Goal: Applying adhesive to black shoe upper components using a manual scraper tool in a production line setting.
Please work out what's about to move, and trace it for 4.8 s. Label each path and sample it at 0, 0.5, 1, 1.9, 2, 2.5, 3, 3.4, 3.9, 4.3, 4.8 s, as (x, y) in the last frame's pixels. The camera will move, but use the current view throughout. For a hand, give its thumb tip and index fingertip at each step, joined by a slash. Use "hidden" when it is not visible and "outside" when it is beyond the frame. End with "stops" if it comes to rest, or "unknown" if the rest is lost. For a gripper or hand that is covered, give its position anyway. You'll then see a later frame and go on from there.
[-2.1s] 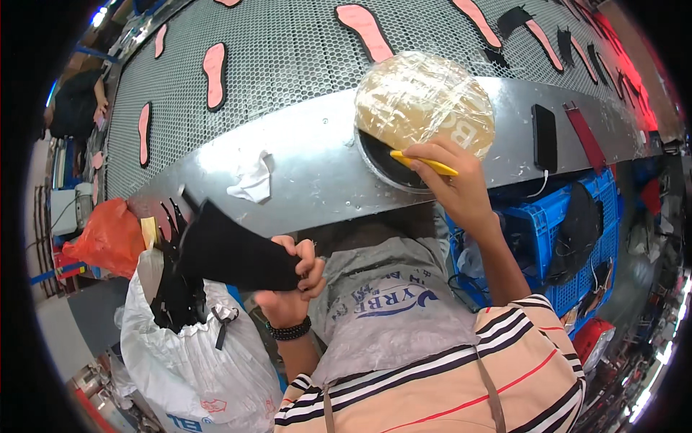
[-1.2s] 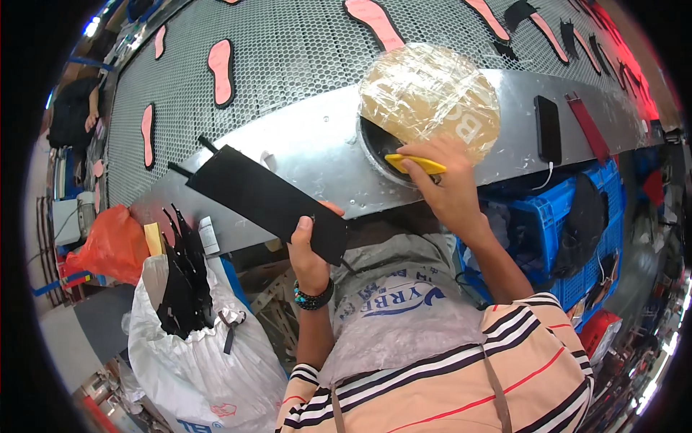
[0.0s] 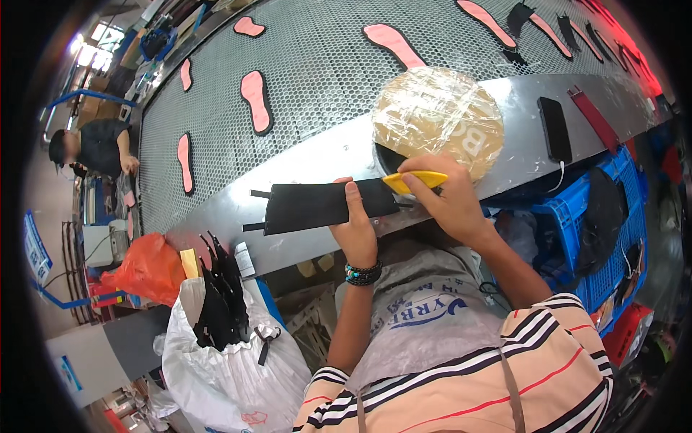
yellow glue scraper: (415, 181) (401, 188) (427, 224) (397, 187) (388, 199) (383, 212) (407, 223) (411, 211) (404, 196) (405, 196) (388, 223)
black shoe upper piece: (329, 205) (316, 218) (303, 232) (305, 241) (304, 242) (318, 288) (283, 258) (265, 280) (286, 265) (288, 267) (293, 266)
left hand: (347, 185)/(351, 182) (341, 190)/(343, 186) (322, 201)/(327, 192) (326, 208)/(329, 199) (325, 208)/(330, 199) (341, 285)/(348, 282) (338, 258)/(309, 199) (306, 233)/(323, 216) (328, 231)/(343, 230) (333, 228)/(346, 228) (337, 225)/(344, 226)
right hand: (406, 180)/(406, 171) (397, 189)/(393, 182) (418, 216)/(419, 214) (384, 186)/(384, 181) (383, 190)/(381, 185) (357, 220)/(359, 206) (380, 192)/(387, 210) (397, 205)/(391, 201) (397, 200)/(396, 190) (396, 194)/(397, 187) (378, 218)/(376, 211)

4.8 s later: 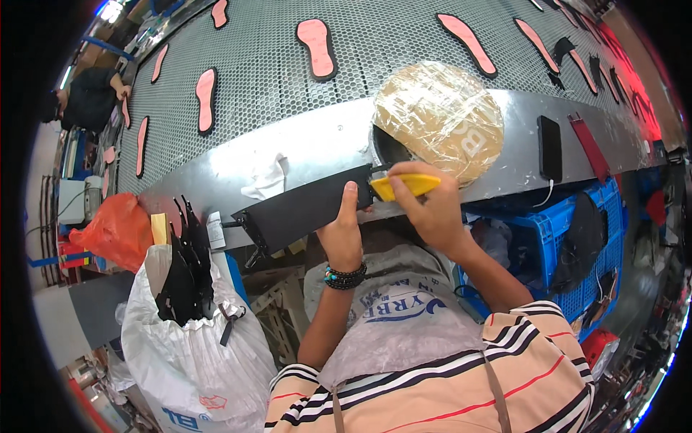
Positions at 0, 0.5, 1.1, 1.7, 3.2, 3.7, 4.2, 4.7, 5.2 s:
yellow glue scraper: (404, 185) (409, 200) (440, 172) (414, 151) (500, 167) (498, 178) (459, 162) (429, 170) (449, 162)
black shoe upper piece: (308, 209) (305, 209) (307, 207) (315, 209) (513, 44) stops
black shoe upper piece: hidden hidden hidden hidden (193, 232) (113, 257) (336, 273) (329, 268) (312, 202)
black shoe upper piece: hidden hidden hidden hidden hidden (186, 181) (202, 150) stops
left hand: (349, 185)/(354, 188) (349, 181)/(352, 183) (344, 179)/(348, 178) (352, 182)/(355, 181) (196, 227)/(179, 233) (75, 268)/(74, 265) (287, 249)/(328, 205) (360, 280)/(371, 278) (344, 190)/(351, 192)
right hand: (397, 179)/(394, 173) (398, 190)/(395, 190) (425, 166)/(426, 160) (398, 148)/(398, 141) (508, 159)/(505, 153) (499, 168)/(494, 165) (447, 158)/(446, 150) (423, 171)/(423, 161) (436, 160)/(436, 153)

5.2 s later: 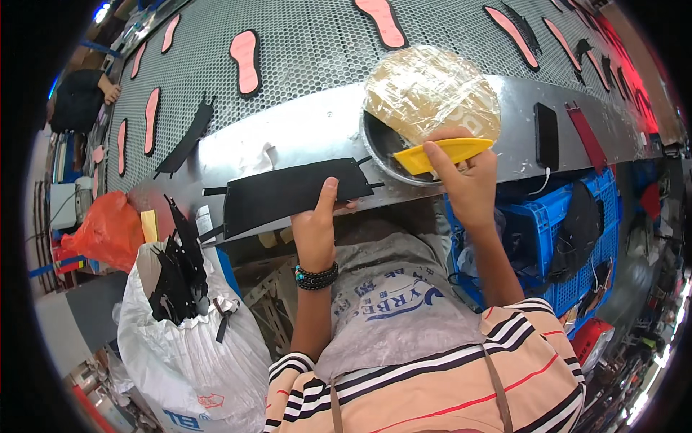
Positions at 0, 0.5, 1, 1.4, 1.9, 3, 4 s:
yellow glue scraper: (441, 153) (417, 148) (409, 198) (411, 173) (411, 180) (396, 161) (419, 182)
black shoe upper piece: (297, 194) (306, 177) (301, 181) (300, 194) (311, 200) (302, 203) (300, 210)
left hand: (330, 180)/(338, 181) (345, 169)/(348, 168) (340, 171)/(341, 167) (334, 174)/(336, 169) (342, 177)/(345, 172) (327, 186)/(336, 185) (327, 192)/(325, 165)
right hand: (428, 150)/(428, 142) (404, 144)/(405, 136) (398, 197)/(399, 189) (399, 168)/(398, 160) (400, 181)/(400, 173) (381, 156)/(380, 148) (388, 170)/(384, 156)

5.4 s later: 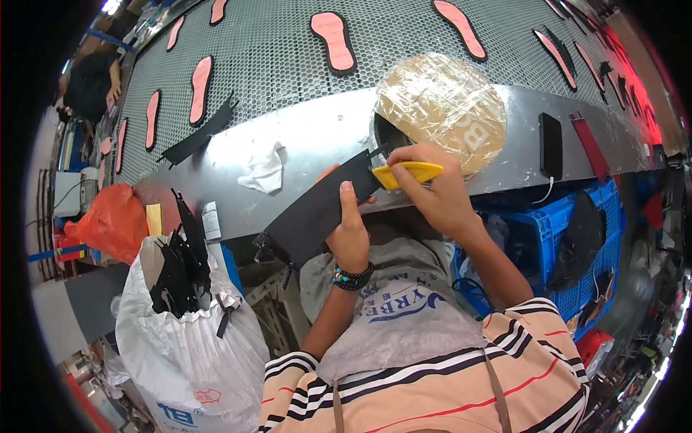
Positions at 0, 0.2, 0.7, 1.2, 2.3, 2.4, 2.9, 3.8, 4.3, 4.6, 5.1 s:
yellow glue scraper: (407, 173) (417, 182) (416, 172) (405, 152) (513, 204) (540, 199) (535, 179) (436, 162) (432, 162) (433, 162) (426, 182)
black shoe upper piece: (319, 211) (321, 208) (325, 199) (322, 201) (522, 15) (526, 25) (545, 50) stops
black shoe upper piece: (200, 135) (200, 135) (200, 135) (200, 135) (200, 135) (200, 135) (200, 135) (346, 267) (295, 218) (320, 190) (326, 187)
left hand: (344, 183)/(335, 166) (343, 183)/(337, 166) (346, 177)/(338, 162) (346, 179)/(339, 163) (479, 45)/(483, 51) (528, 46)/(524, 44) (223, 93)/(218, 79) (321, 229)/(385, 244) (323, 211)/(336, 212) (350, 185)/(360, 188) (355, 179)/(364, 179)
right hand: (397, 170)/(394, 163) (406, 175)/(402, 171) (413, 168)/(411, 158) (398, 148)/(395, 137) (507, 195)/(504, 190) (537, 191)/(535, 186) (543, 175)/(539, 168) (428, 162)/(428, 154) (423, 162)/(425, 156) (424, 160)/(427, 152) (416, 175)/(416, 172)

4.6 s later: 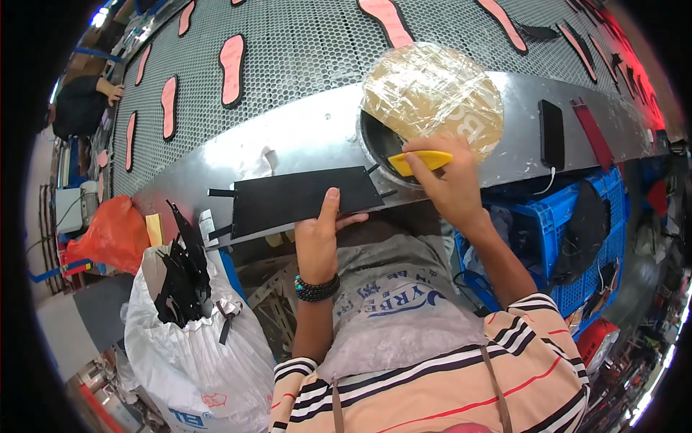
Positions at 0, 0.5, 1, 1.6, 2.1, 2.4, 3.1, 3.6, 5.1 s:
yellow glue scraper: (419, 161) (411, 185) (405, 191) (409, 178) (402, 160) (428, 166) (398, 163) (412, 158) (406, 186)
black shoe upper piece: (306, 197) (312, 194) (304, 201) (306, 197) (309, 192) (293, 180) (289, 207) (268, 208) (290, 207)
left hand: (334, 191)/(347, 192) (339, 184)/(350, 182) (333, 186)/(350, 186) (329, 183)/(346, 180) (334, 183)/(346, 181) (321, 201)/(324, 185) (324, 209)/(338, 188) (309, 187)/(322, 187) (329, 180)/(330, 179)
right hand: (410, 160)/(412, 150) (400, 178)/(400, 175) (394, 185)/(394, 178) (400, 171)/(403, 165) (390, 153)/(387, 146) (402, 151)/(398, 143) (371, 178)/(380, 165) (407, 161)/(403, 148) (398, 183)/(398, 177)

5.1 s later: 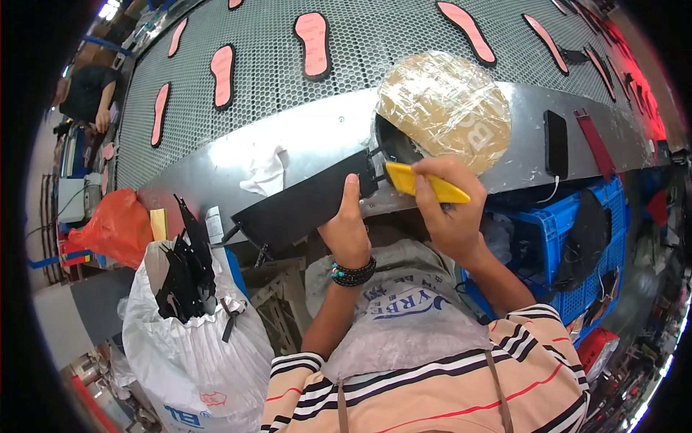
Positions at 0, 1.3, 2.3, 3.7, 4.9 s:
yellow glue scraper: (426, 184) (420, 151) (560, 209) (535, 165) (505, 169)
black shoe upper piece: (307, 204) (325, 207) (521, 34) hidden hidden
black shoe upper piece: hidden hidden hidden (183, 249) (123, 254)
left hand: (348, 178)/(348, 178) (362, 177)/(357, 175) (531, 30)/(527, 46) (174, 264)/(169, 264) (82, 281)/(105, 209)
right hand: (418, 182)/(419, 175) (411, 151)/(410, 141) (557, 203)/(563, 196) (547, 161)/(546, 148) (506, 163)/(504, 152)

